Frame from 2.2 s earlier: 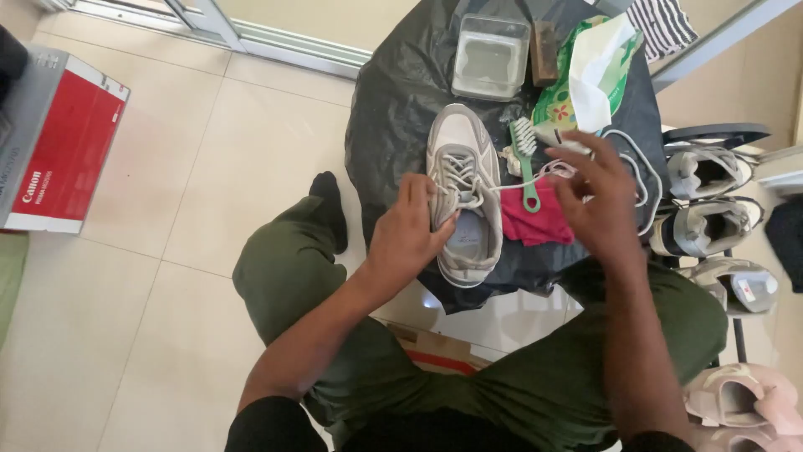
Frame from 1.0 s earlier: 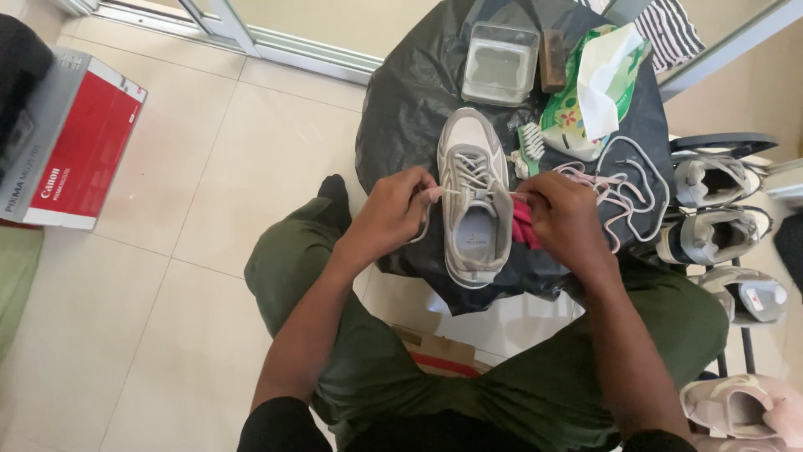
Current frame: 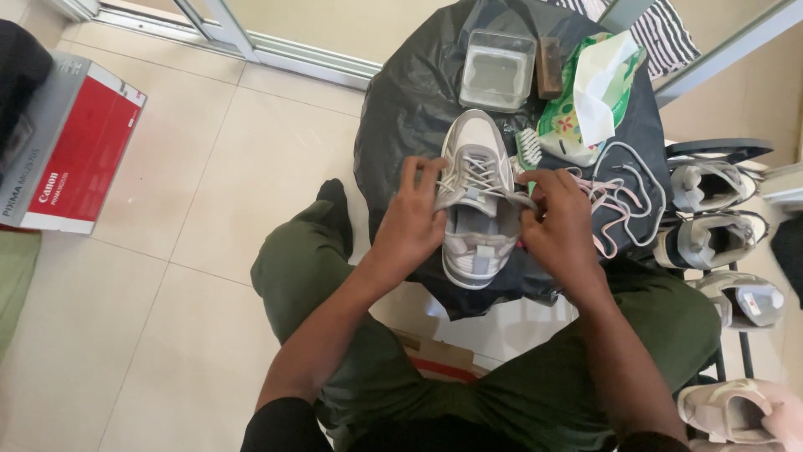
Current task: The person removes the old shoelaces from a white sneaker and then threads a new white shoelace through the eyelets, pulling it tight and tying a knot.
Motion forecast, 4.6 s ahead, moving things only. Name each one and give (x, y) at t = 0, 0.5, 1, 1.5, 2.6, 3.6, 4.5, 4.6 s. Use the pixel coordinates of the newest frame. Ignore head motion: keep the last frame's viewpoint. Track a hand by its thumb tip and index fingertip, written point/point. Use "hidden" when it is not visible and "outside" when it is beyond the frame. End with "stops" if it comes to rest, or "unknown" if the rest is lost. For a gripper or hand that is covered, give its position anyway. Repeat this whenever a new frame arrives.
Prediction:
white and grey sneaker: (478, 198) (478, 193) (479, 194) (478, 192) (482, 190) (481, 182) (690, 211) outside
white shoelace: (478, 173) (479, 168) (482, 171) (479, 168) (483, 164) (481, 157) (706, 178) outside
left hand: (434, 211)/(448, 162) (461, 209)/(467, 177) (449, 208)/(464, 177) (462, 194)/(458, 159) (463, 198)/(463, 178) (472, 194)/(456, 182) (633, 221)/(641, 181) (732, 250)/(751, 215)
right hand: (530, 214)/(517, 183) (479, 215)/(492, 193) (501, 202)/(509, 204) (494, 206)/(504, 175) (499, 199)/(519, 202) (500, 191)/(521, 205) (709, 248)/(723, 237) outside

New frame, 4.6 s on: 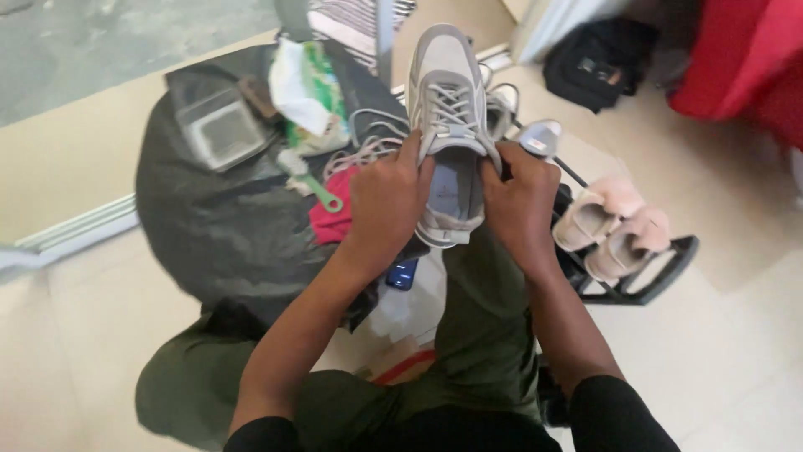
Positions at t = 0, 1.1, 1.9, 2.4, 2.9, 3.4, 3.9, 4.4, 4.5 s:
white and grey sneaker: (449, 136) (578, 190) (578, 192) (555, 205) stops
white and grey sneaker: (537, 141) (537, 141) (543, 166) (536, 170) (566, 143) (381, 155) (229, 273) (220, 265) (214, 270)
white shoelace: (449, 108) (592, 172) hidden hidden hidden hidden (532, 217) stops
left hand: (427, 164)/(416, 134) (569, 177)/(564, 180) (533, 160)/(548, 138) (526, 155)/(528, 161) (559, 129)/(563, 124) (375, 143)/(370, 130) (210, 263)/(205, 251) (213, 272)/(207, 256) (203, 272)/(199, 255)
right hand: (482, 162)/(486, 152) (592, 203)/(588, 213) (550, 184)/(565, 152) (543, 175)/(544, 166) (575, 148)/(578, 132) (423, 140)/(402, 117) (249, 244)/(220, 239) (250, 254)/(227, 249) (246, 251)/(219, 248)

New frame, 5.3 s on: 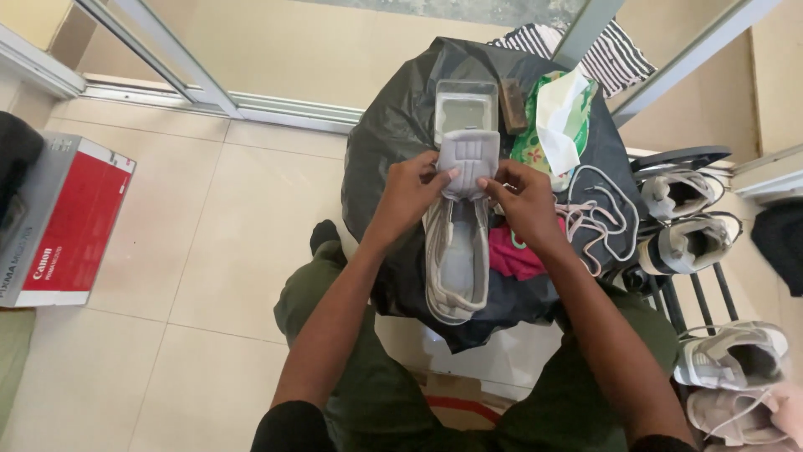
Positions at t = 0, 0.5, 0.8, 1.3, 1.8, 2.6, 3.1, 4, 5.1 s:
white and grey sneaker: (458, 232) (460, 222) (470, 219) (460, 220) (461, 222) (464, 224) (464, 224) (463, 225) (476, 218)
light grey shoelace: (612, 192) (612, 192) (612, 192) (612, 192) (612, 192) (612, 192) (612, 192) (612, 192) (593, 189)
left hand: (454, 175)/(449, 161) (434, 225)/(451, 146) (433, 219)/(460, 179) (433, 218)/(468, 196) (440, 246)/(471, 192) (441, 232)/(465, 212) (439, 222)/(463, 177) (443, 210)/(448, 197) (463, 209)/(457, 196)
right hand: (481, 185)/(485, 179) (471, 223)/(479, 168) (505, 215)/(490, 175) (499, 223)/(477, 195) (498, 218)/(477, 194) (496, 212)/(491, 198) (502, 209)/(469, 175) (493, 224)/(460, 212) (594, 182)/(582, 168)

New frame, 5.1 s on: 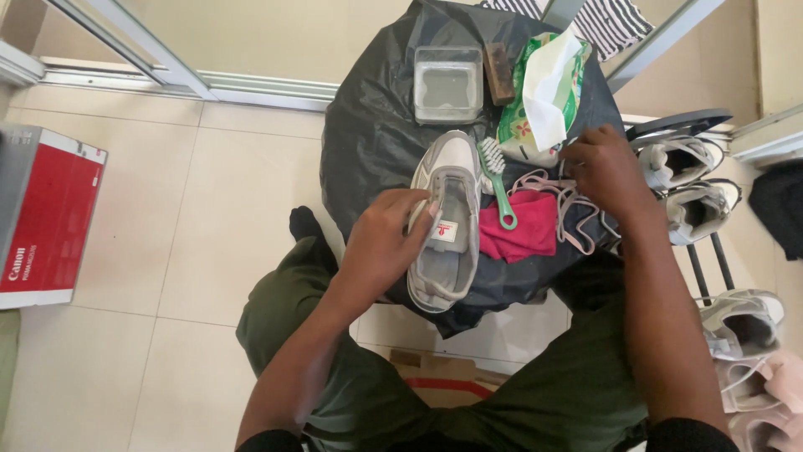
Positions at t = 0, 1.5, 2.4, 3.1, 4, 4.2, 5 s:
white and grey sneaker: (445, 221) (429, 225) stops
light grey shoelace: (577, 176) (480, 185) (459, 186) (458, 181) (455, 181) stops
left hand: (431, 212)/(425, 197) (434, 203)/(438, 190) (437, 210)/(452, 182) (446, 201)/(452, 189) (443, 204)/(450, 186) (438, 193)/(437, 171) (443, 192)/(444, 189)
right hand: (576, 171)/(564, 157) (466, 183)/(465, 177) (464, 183)/(458, 180) (462, 179)/(459, 179) (464, 177)/(459, 178) (460, 177)/(454, 179) (455, 180)/(457, 179)

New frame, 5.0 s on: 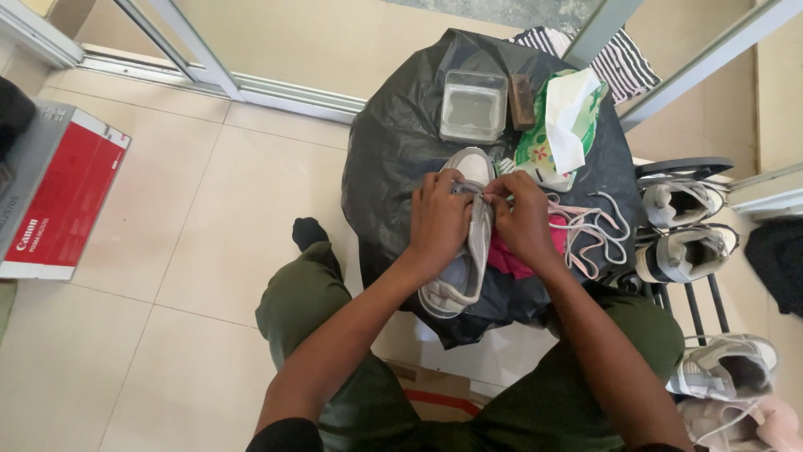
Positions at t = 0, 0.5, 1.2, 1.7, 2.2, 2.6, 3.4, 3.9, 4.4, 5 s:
light grey shoelace: (484, 193) (486, 194) (483, 191) (480, 196) (478, 197) (471, 190) (481, 190) (497, 177) (468, 198) (465, 195)
left hand: (472, 206)/(473, 203) (474, 213)/(477, 200) (478, 205)/(473, 203) (474, 204)/(470, 210) (478, 205)/(473, 202) (469, 198)/(466, 206) (476, 234)/(466, 182) (464, 203)/(469, 199) (452, 207)/(462, 190) (452, 204)/(456, 191)
right hand: (485, 196)/(488, 194) (488, 197)/(487, 194) (483, 202)/(485, 187) (495, 231)/(479, 205) (490, 227)/(477, 207) (501, 219)/(487, 206) (480, 177)/(478, 190) (491, 154)/(480, 166) (476, 206)/(476, 197) (471, 205)/(476, 205)

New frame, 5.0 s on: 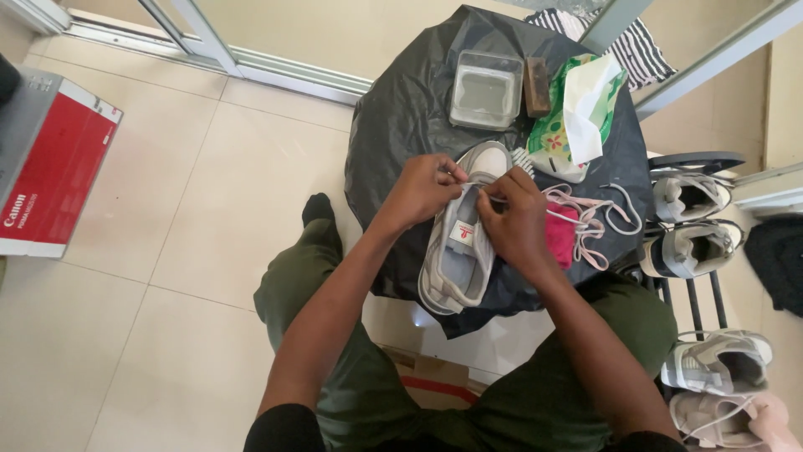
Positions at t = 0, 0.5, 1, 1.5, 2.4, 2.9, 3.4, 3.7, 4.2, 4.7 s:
light grey shoelace: (472, 183) (467, 179) (470, 179) (464, 183) (465, 181) (469, 178) (476, 182) (474, 181) (461, 167) (460, 172)
left hand: (458, 192)/(463, 179) (454, 178)/(466, 170) (454, 188)/(471, 173) (459, 193)/(469, 182) (455, 190)/(466, 177) (467, 177)/(465, 175) (477, 181)/(466, 177) (467, 174)/(465, 175) (431, 120)/(437, 129) (462, 113)/(466, 123)
right hand: (478, 195)/(483, 194) (472, 193)/(476, 190) (476, 190)/(481, 189) (467, 197)/(472, 193) (469, 192)/(472, 189) (466, 191)/(471, 186) (474, 193)/(478, 188) (471, 202)/(475, 189) (471, 224)/(489, 170) (460, 260)/(467, 207)

